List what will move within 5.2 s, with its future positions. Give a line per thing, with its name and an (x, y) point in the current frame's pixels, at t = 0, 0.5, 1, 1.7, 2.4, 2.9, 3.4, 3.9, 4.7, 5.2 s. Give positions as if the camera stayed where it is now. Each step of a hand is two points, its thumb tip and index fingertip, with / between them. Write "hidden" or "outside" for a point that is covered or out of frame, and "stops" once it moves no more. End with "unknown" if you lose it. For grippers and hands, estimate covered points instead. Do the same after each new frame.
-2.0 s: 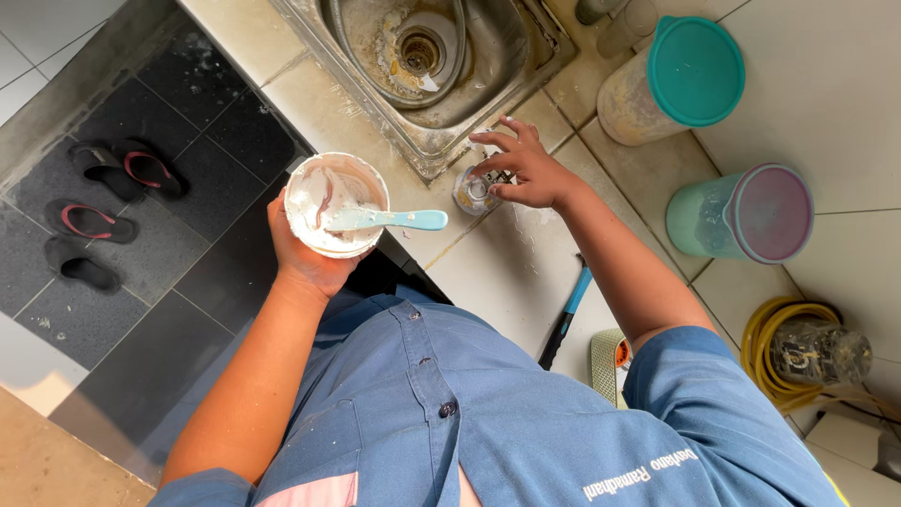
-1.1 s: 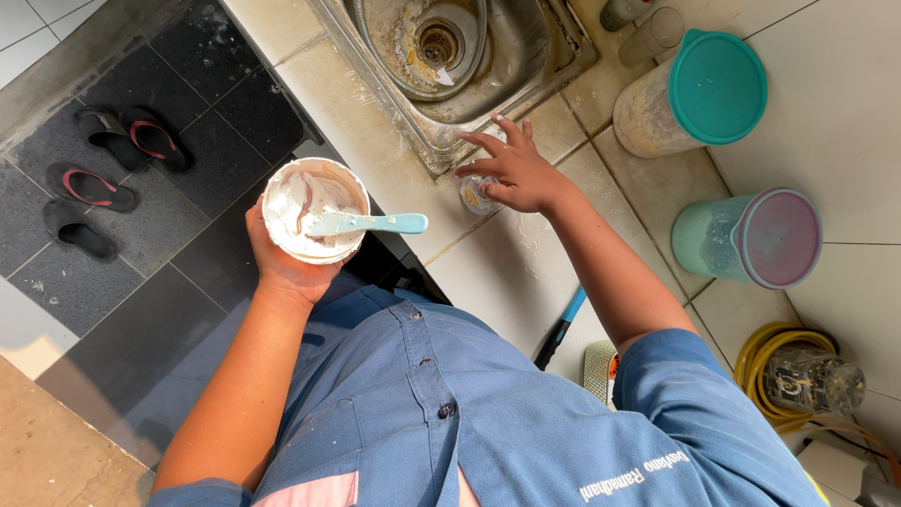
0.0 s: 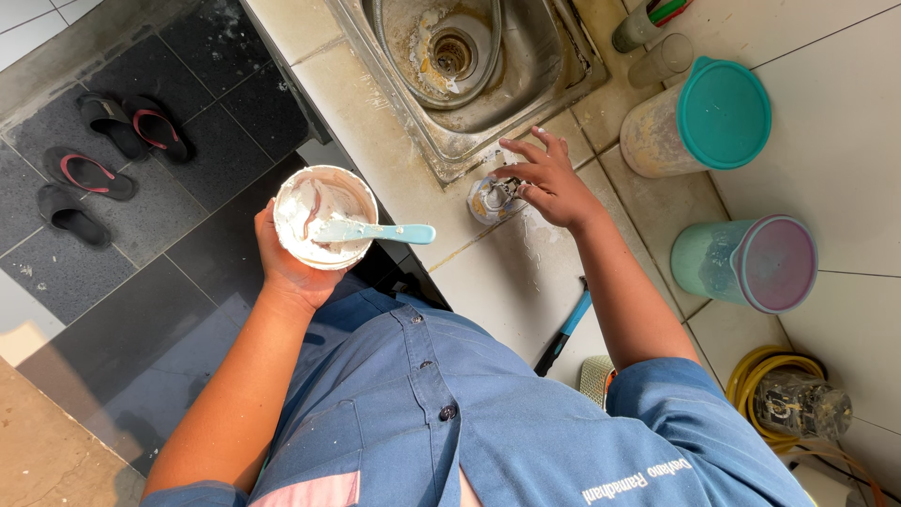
peach mixing bowl with white plaster: (325, 217) (327, 217) (325, 216) (326, 212) (328, 209) (336, 206) (337, 174) (368, 96) (385, 89) (386, 94)
light blue spatula: (373, 231) (374, 231) (371, 232) (372, 227) (373, 225) (379, 224) (378, 201) (390, 140) stops
left hand: (284, 188)/(332, 174) (284, 193)/(332, 176) (280, 195)/(330, 180) (286, 185)/(332, 172) (288, 179)/(334, 167) (297, 178)/(341, 162) (307, 137)/(351, 138) (343, 43)/(395, 72) (382, 38)/(421, 83) (382, 42)/(421, 88)
right hand: (518, 192)/(495, 176) (513, 197)/(491, 181) (514, 202)/(488, 185) (514, 204)/(488, 183) (516, 210)/(497, 174) (503, 242)/(502, 182) (488, 247)/(501, 189) (456, 240)/(491, 194) (472, 248)/(530, 239) (465, 240)/(519, 231)

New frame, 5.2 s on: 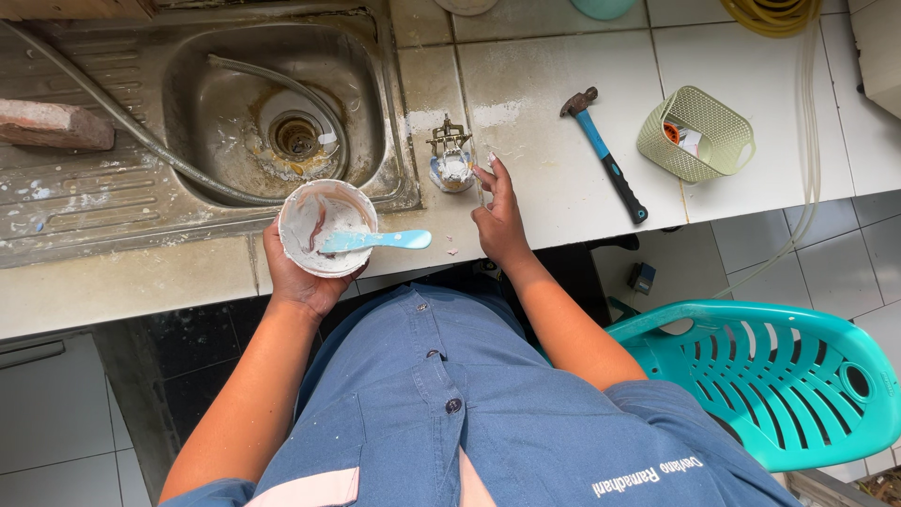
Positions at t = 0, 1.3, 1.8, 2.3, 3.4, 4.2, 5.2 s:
peach mixing bowl with white plaster: (328, 228) (320, 231) (321, 229) (323, 227) (392, 166) (403, 139) (348, 220)
light blue spatula: (373, 241) (365, 241) (366, 238) (368, 236) (448, 141) (468, 179) (490, 170)
left hand: (283, 211)/(333, 192) (273, 216)/(325, 197) (276, 214)/(327, 195) (279, 212)/(327, 191) (315, 151)/(366, 124) (322, 160)/(360, 108) (297, 246)/(316, 197)
right hand: (479, 212)/(496, 158) (488, 201)/(510, 144) (494, 202)/(498, 142) (486, 213)/(488, 154) (502, 159)/(490, 139) (508, 171)/(486, 172) (529, 184)/(515, 169)

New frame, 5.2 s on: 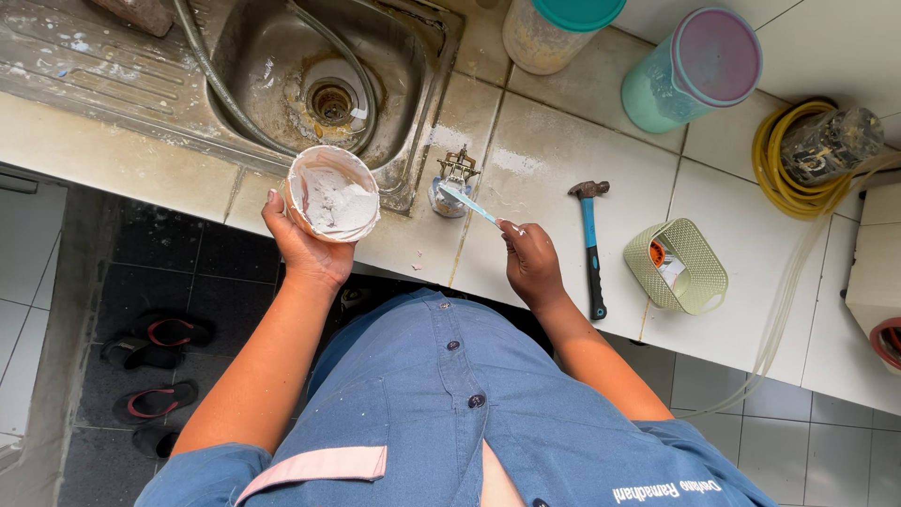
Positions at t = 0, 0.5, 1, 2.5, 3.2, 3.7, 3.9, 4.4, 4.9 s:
peach mixing bowl with white plaster: (332, 194) (334, 190) (347, 193) (391, 193) (400, 158) (418, 158) (403, 145) (388, 120) (416, 126)
light blue spatula: (477, 210) (480, 210) (480, 217) (492, 209) (537, 212) (445, 176) (437, 203) (423, 181) (462, 169)
left hand: (273, 195)/(314, 161) (273, 189)/(316, 156) (283, 188)/(331, 160) (341, 176)/(388, 160) (336, 117)/(396, 110) (352, 115)/(414, 99) (330, 103)/(393, 85) (303, 116)/(352, 73) (335, 106)/(406, 79)
right hand: (507, 238)/(499, 219) (509, 242)/(501, 225) (513, 245)/(506, 231) (511, 239)/(510, 225) (591, 240)/(564, 223) (480, 218)/(465, 186) (485, 241)/(447, 211) (449, 206)/(442, 192) (500, 191)/(486, 185)

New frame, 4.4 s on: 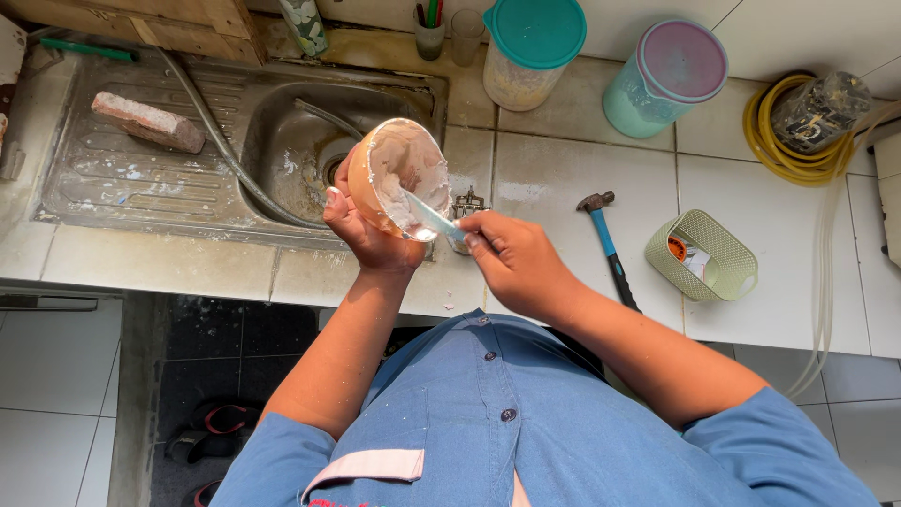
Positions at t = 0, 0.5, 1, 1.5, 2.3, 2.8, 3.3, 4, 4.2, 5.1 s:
peach mixing bowl with white plaster: (401, 179) (426, 179) (394, 169) (429, 202) (446, 205) (373, 242) (370, 256) (386, 253) (392, 247) (420, 251)
light blue spatula: (442, 224) (474, 207) (496, 229) (500, 230) (483, 228) (527, 226) (496, 241) (498, 236) (495, 236) (504, 226)
left hand: (331, 191)/(365, 148) (355, 177)/(410, 142) (334, 160)/(384, 129) (351, 166)/(408, 149) (378, 205)/(416, 181) (325, 257)/(351, 217) (320, 273)/(347, 234) (332, 257)/(367, 223) (336, 251)/(380, 222) (364, 240)/(414, 227)
right hand: (469, 241)/(461, 230) (513, 218)/(498, 216) (557, 258)/(525, 244) (568, 247)/(541, 229) (525, 237)/(516, 237) (553, 247)/(546, 237) (530, 261)/(520, 249) (531, 257)/(523, 246) (527, 260)/(518, 249) (540, 254)/(535, 243)

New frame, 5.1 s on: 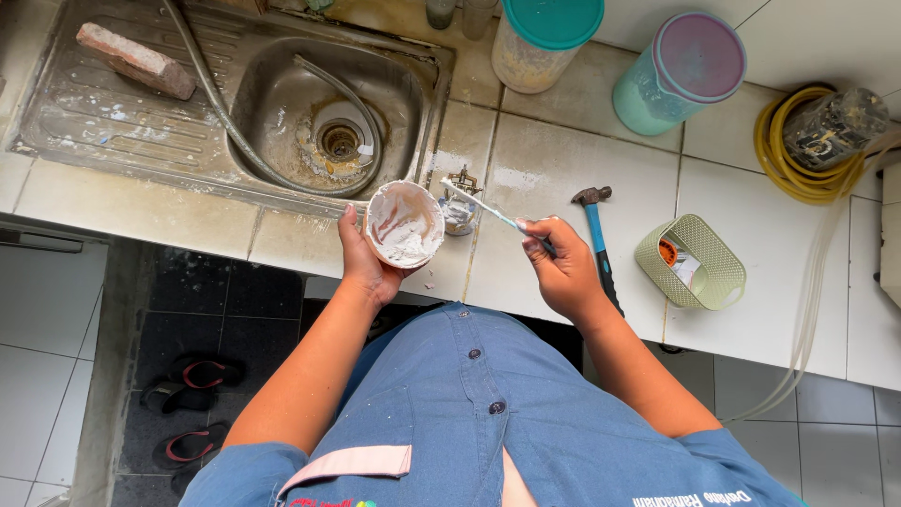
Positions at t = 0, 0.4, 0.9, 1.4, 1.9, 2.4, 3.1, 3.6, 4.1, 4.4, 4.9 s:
peach mixing bowl with white plaster: (404, 225) (407, 205) (418, 195) (430, 182) (322, 214) (340, 224) (359, 224) (384, 222) (424, 230) (455, 250) (537, 235)
light blue spatula: (490, 208) (497, 238) (479, 221) (454, 220) (501, 219) (485, 228) (494, 229) (488, 217) (466, 238) (496, 258) (565, 259)
left hand: (346, 208)/(402, 201) (349, 172)/(407, 164) (365, 165)/(397, 153) (345, 174)/(402, 153) (257, 228)/(297, 183) (277, 234)/(317, 197) (297, 225)/(341, 197) (327, 214)/(371, 193) (352, 227)/(428, 208) (374, 250)/(457, 230) (436, 238)/(452, 224)
right hand: (524, 242)/(520, 229) (548, 256)/(519, 247) (517, 248)/(506, 229) (493, 231)/(488, 230) (535, 249)/(531, 235) (515, 256)/(507, 242) (522, 258)/(513, 241) (516, 248)/(512, 232) (492, 262)/(506, 195) (470, 333)/(508, 219) (505, 261)/(576, 221)

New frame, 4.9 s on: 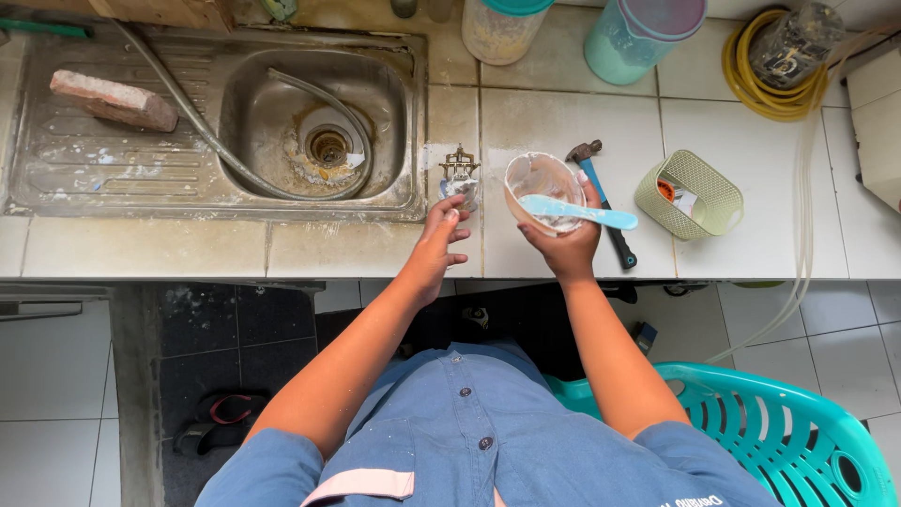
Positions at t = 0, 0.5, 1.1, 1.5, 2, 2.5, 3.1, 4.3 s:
peach mixing bowl with white plaster: (545, 194) (547, 142) (549, 141) (542, 144) (457, 110) (368, 126) (333, 160) (306, 182)
light blue spatula: (577, 211) (569, 158) (571, 161) (566, 159) (481, 137) (397, 122) (312, 155) (324, 177)
left hand: (450, 216)/(461, 201) (343, 186)/(338, 174) (344, 212)/(331, 200) (346, 202)/(334, 188) (399, 99)/(433, 81) (298, 114)/(361, 98) (267, 151)/(331, 140) (241, 135)/(289, 123)
right hand: (519, 225)/(579, 174) (530, 189)/(586, 140) (598, 128)/(611, 129) (563, 152)/(561, 157) (482, 97)/(474, 107) (426, 161)/(418, 122) (370, 190)/(346, 165) (385, 235)/(364, 206)

